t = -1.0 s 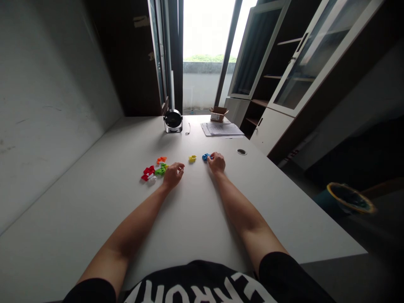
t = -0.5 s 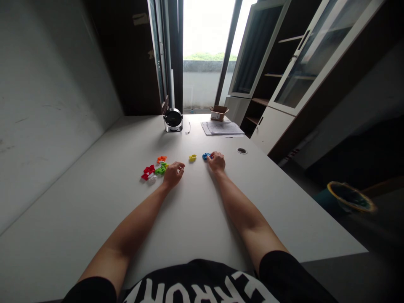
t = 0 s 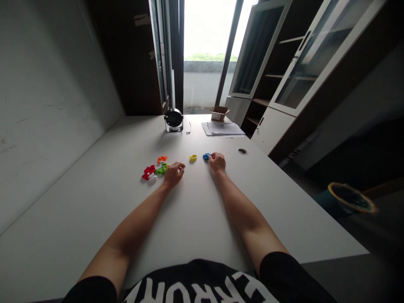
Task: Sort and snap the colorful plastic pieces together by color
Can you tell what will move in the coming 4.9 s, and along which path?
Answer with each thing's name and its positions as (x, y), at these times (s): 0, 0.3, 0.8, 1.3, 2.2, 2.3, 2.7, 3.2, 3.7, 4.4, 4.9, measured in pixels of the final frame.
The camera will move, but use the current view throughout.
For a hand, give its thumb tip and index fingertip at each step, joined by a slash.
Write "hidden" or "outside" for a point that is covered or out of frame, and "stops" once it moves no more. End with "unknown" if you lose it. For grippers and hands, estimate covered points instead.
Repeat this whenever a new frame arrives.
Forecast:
yellow plastic piece: hidden hidden hidden (186, 175) (186, 170) (186, 171) (187, 169) (186, 171) (186, 170) (186, 172) (191, 167)
right hand: (211, 156)/(211, 157) (211, 156)/(211, 158) (206, 157)/(205, 159) (197, 165)/(195, 165) (191, 174)/(188, 170) (191, 174)/(188, 170) (189, 173)/(189, 171) (189, 174)/(189, 173) (189, 173)/(189, 172) (189, 175)/(187, 171) (196, 169)/(193, 167)

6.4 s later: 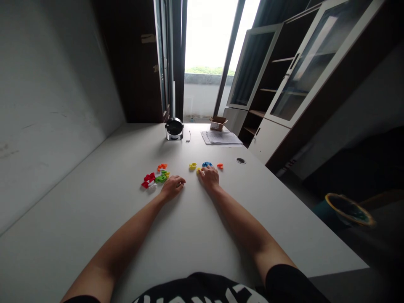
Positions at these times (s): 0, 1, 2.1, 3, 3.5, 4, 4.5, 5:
yellow plastic piece: (168, 174) (168, 174) (168, 174) (175, 176) (180, 178) (182, 179) stops
green plastic piece: hidden hidden (180, 181) (170, 175) (165, 173) stops
left hand: (183, 185)/(186, 184) (183, 184)/(186, 184) (178, 184)/(184, 181) (173, 179)/(173, 177) (179, 182)/(179, 177) (183, 183)/(181, 182) (181, 182)/(181, 181) (182, 180)/(183, 179)
right hand: (201, 171)/(202, 172) (199, 172)/(199, 169) (198, 174)/(196, 173) (189, 180)/(188, 181) (191, 178)/(189, 179) (189, 179)/(186, 176) (188, 180)/(186, 180) (186, 181)/(186, 179)

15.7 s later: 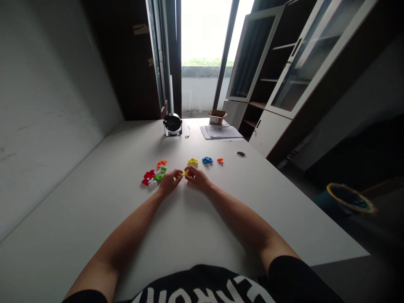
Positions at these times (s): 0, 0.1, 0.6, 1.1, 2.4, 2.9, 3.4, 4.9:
yellow plastic piece: (186, 173) (186, 173) (184, 174) (185, 171) (197, 163) (197, 163) (196, 163) (192, 161)
green plastic piece: (159, 177) (159, 177) (159, 177) (159, 177) (159, 177) (159, 177) (159, 177) (178, 173)
left hand: (182, 176)/(183, 174) (182, 176)/(184, 174) (181, 177)/(182, 175) (180, 176)/(181, 171) (175, 182)/(184, 178) (175, 182)/(184, 178) (175, 183)/(185, 178) (176, 177)/(180, 171)
right hand: (187, 177)/(185, 172) (187, 177)/(185, 172) (185, 175)/(185, 174) (188, 174)/(189, 172) (196, 165)/(196, 161) (197, 165)/(196, 161) (196, 164)/(195, 164) (181, 173)/(183, 176)

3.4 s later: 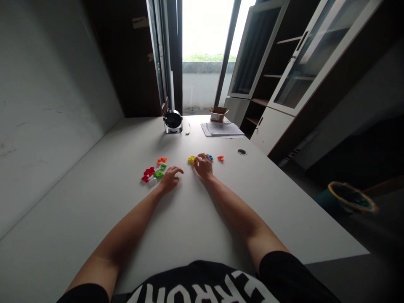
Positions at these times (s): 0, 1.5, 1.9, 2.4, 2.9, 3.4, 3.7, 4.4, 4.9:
green plastic piece: (159, 173) (177, 170) (180, 169) (178, 169) (180, 169) (179, 169) (179, 169) (189, 171) (191, 176)
left hand: (174, 180)/(184, 175) (175, 174)/(180, 168) (177, 172)/(179, 168) (176, 171)/(177, 170) (178, 170)/(178, 169) (178, 170)/(177, 169) (178, 171)/(178, 169) (177, 174)/(178, 172) (166, 170)/(167, 165)
right hand: (196, 161)/(195, 161) (181, 170)/(182, 173) (183, 170)/(185, 171) (181, 172)/(181, 170) (182, 171)/(182, 170) (182, 170)/(182, 170) (182, 171)/(182, 170) (192, 175)/(192, 173) (195, 179)/(193, 176)

